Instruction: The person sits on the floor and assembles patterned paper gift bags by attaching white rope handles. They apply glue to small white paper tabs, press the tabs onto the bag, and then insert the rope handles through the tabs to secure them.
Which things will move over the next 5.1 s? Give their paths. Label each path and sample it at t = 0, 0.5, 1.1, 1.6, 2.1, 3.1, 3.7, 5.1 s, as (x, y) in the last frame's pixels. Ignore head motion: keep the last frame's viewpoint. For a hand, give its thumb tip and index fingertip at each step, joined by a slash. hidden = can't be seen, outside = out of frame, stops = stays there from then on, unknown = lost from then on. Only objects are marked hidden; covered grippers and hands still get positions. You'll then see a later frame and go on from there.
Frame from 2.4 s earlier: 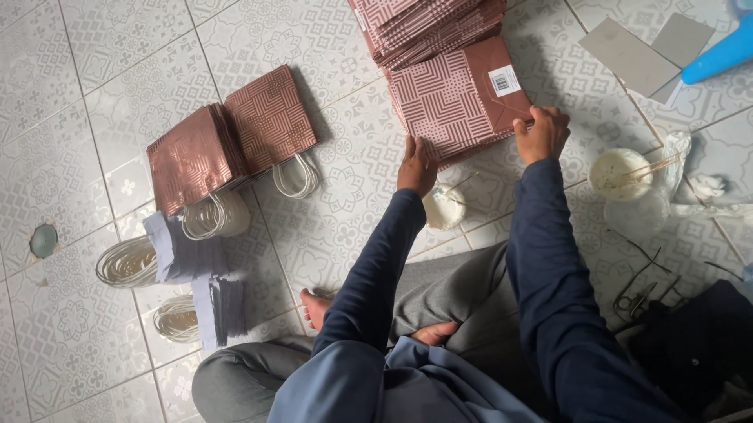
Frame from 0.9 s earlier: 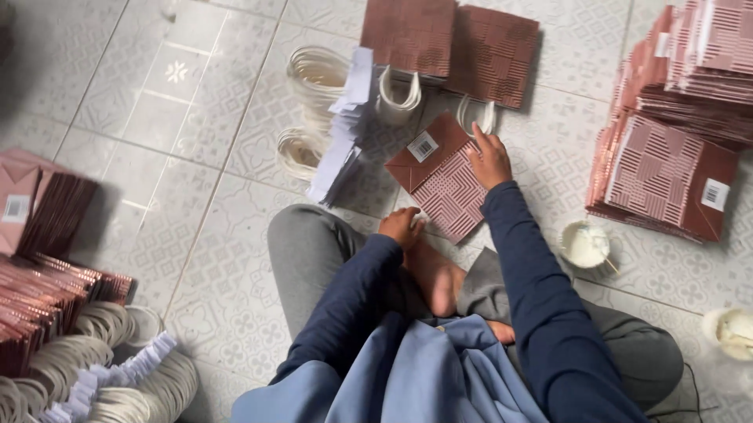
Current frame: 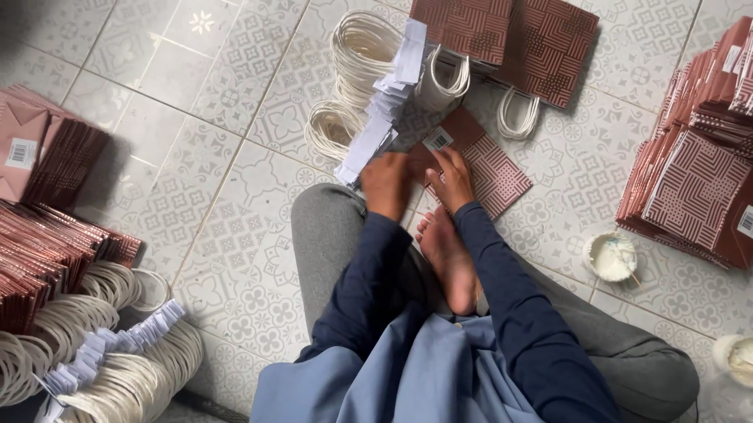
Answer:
white rope handle with paper tab: hidden (361, 138) (366, 129) (476, 174) (508, 225) (503, 229) (503, 208) (514, 208)
white rope handle with paper tab: hidden hidden hidden (477, 179) (526, 258) stops
thin glue applicator stick: (628, 268) (628, 268) (628, 268) (628, 268) (628, 262) (627, 249) (608, 248) (515, 256)
left hand: (406, 167)/(405, 165) (364, 170)/(344, 156) (360, 164)/(344, 143) (467, 213)/(455, 190) (498, 256)/(488, 234) (496, 235)/(497, 235) (497, 215)/(499, 219) (504, 215)/(507, 224)
right hand: (427, 171)/(432, 149) (379, 141)/(385, 118) (390, 126)/(399, 113) (504, 181)/(515, 160) (617, 257)/(624, 244) (627, 254)/(632, 244) (635, 265)/(634, 262) (517, 273)/(508, 275)

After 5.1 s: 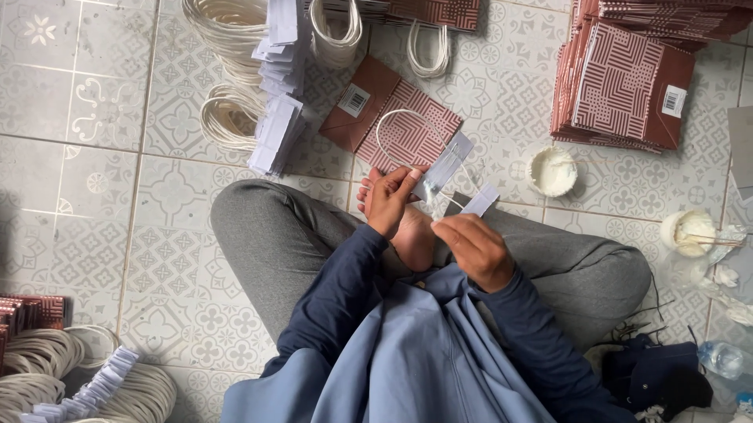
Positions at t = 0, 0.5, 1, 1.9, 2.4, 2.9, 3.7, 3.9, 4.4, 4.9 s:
white rope handle with paper tab: (432, 156) (434, 162) (431, 160) (430, 171) (424, 176) (456, 151) (501, 125) stops
thin glue applicator stick: (433, 209) (491, 161) (456, 206) (497, 174) (514, 175) (615, 154) (579, 162) (568, 168) (566, 172) (573, 173)
left hand: (420, 167)/(427, 175) (420, 173)/(426, 179) (415, 170)/(424, 172) (421, 177)/(426, 178) (427, 181)/(431, 185) (468, 152)/(465, 166) (512, 131)/(512, 131) (466, 188)/(462, 190) (460, 204)/(455, 188) (453, 196)/(447, 176)
right hand: (437, 227)/(430, 230) (510, 170)/(502, 166) (475, 200)/(468, 204) (514, 182)/(507, 181) (512, 187)/(503, 185) (619, 155)/(618, 152) (574, 163)/(573, 159) (569, 166)/(567, 161) (567, 167)/(566, 163) (578, 168)/(577, 165)

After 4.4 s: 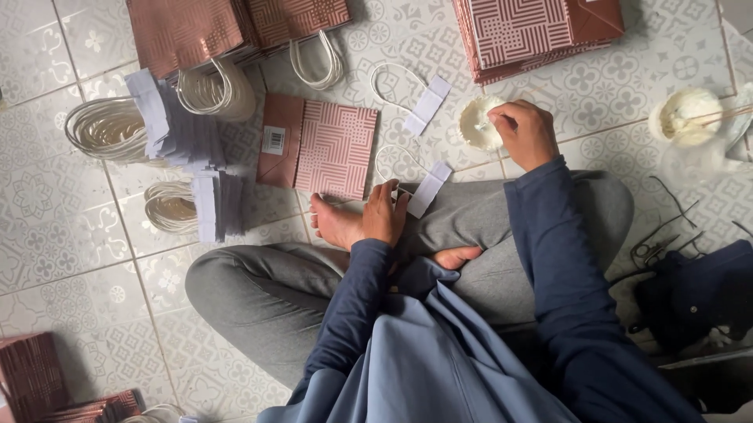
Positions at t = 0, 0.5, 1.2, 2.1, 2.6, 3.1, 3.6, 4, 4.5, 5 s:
white rope handle with paper tab: (419, 184) (404, 181) (383, 170) (382, 169) (380, 170) (382, 170) (380, 169) stops
thin glue applicator stick: (489, 123) (491, 125) (431, 153) (383, 191) (394, 163) (381, 191) (369, 204) (393, 164) (385, 177) (406, 160)
left hand: (406, 195)/(396, 182) (391, 192)/(377, 177) (367, 180)/(369, 175) (353, 178)/(359, 175) (353, 180)/(357, 178) stops
right hand: (493, 116)/(490, 113) (498, 115)/(498, 112) (463, 137)/(462, 135) (396, 191)/(389, 191) (412, 163)/(402, 160) (393, 184)/(387, 184) (386, 206)/(379, 205) (412, 163)/(406, 160) (400, 181)/(392, 179) (427, 160)/(426, 154)

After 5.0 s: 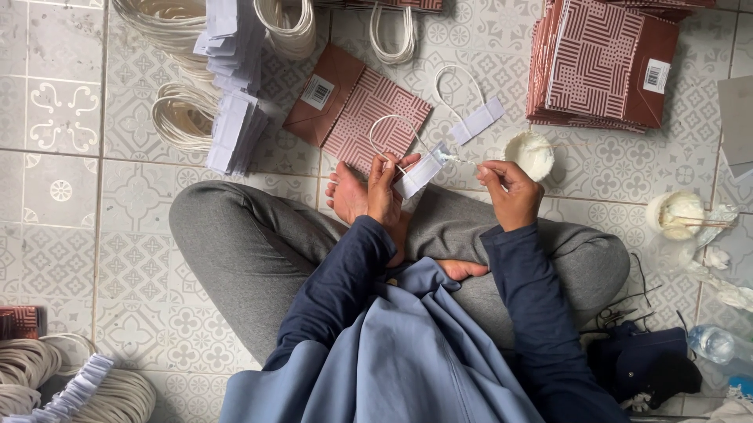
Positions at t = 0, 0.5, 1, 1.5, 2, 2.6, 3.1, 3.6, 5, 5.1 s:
white rope handle with paper tab: (413, 162) (413, 161) (416, 159) (418, 159) (428, 165) (511, 201) (533, 177) (439, 163) (415, 166) (416, 166)
thin glue applicator stick: (468, 162) (470, 160) (506, 160) (546, 168) stops
left hand: (390, 160)/(395, 160) (390, 161)/(395, 159) (389, 161)/(393, 159) (391, 160)/(396, 155) (405, 163)/(410, 160) (450, 198)/(458, 207) (401, 161)/(392, 129) (392, 142)/(384, 120) (394, 150)/(392, 128) (395, 149)/(393, 128)
right hand: (484, 170)/(484, 164) (485, 165)/(491, 159) (509, 167)/(511, 158) (556, 180)/(558, 175) (577, 158)/(580, 150) (505, 159)/(508, 147) (518, 163)/(510, 155) (462, 155)/(464, 153) (436, 144)/(430, 143) (437, 144)/(429, 142)

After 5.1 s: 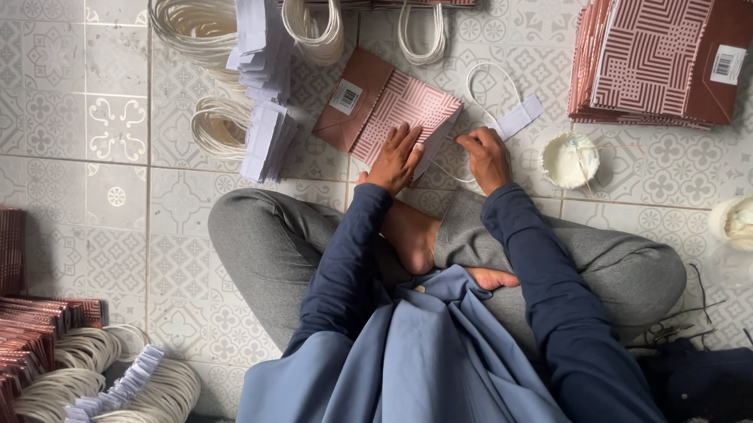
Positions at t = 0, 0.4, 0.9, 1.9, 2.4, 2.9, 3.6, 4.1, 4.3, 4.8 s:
left hand: (422, 149)/(419, 127) (426, 150)/(421, 127) (429, 153)/(423, 129) (434, 157)/(425, 130) (445, 152)/(426, 127) (448, 139)/(448, 127) (458, 143)/(457, 110) stops
right hand: (466, 142)/(458, 140) (470, 143)/(457, 143) (471, 145)/(458, 145) (472, 145)/(458, 143) (473, 144)/(460, 143) (473, 147)/(461, 148) (466, 145)/(457, 140) (465, 135)/(456, 129) (454, 116)/(448, 99) (455, 109)/(446, 95)

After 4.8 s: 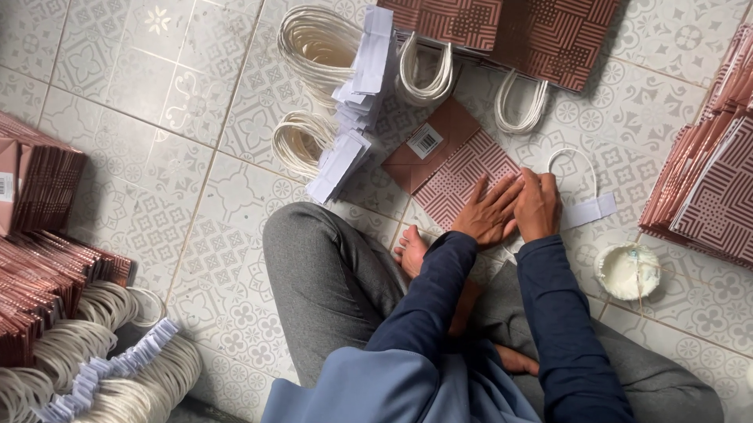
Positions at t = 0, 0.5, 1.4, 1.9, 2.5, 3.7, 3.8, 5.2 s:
copper patterned paper gift bag: (455, 167) (455, 169) (465, 166) (450, 190) (451, 178) (447, 176) (447, 178) (456, 182)
white rope handle with paper tab: (582, 200) (582, 200) (582, 200) (582, 200) (582, 200) (592, 199) (590, 205) (493, 235)
white rope handle with paper tab: (509, 250) (509, 250) (509, 250) (515, 253) (502, 245) (501, 224) stops
left hand: (517, 221)/(529, 191) (520, 226)/(530, 190) (496, 196)/(495, 178) (456, 203)/(433, 189) (471, 263)/(483, 214) (470, 227)/(481, 205) (470, 228)/(480, 205) (471, 231)/(489, 215)
right hand: (528, 184)/(523, 169) (528, 188)/(528, 172) (549, 197)/(549, 185) (465, 261)/(461, 253) (501, 269)/(505, 252) (617, 171)/(618, 174) (619, 190)/(627, 192) (526, 230)/(522, 219)

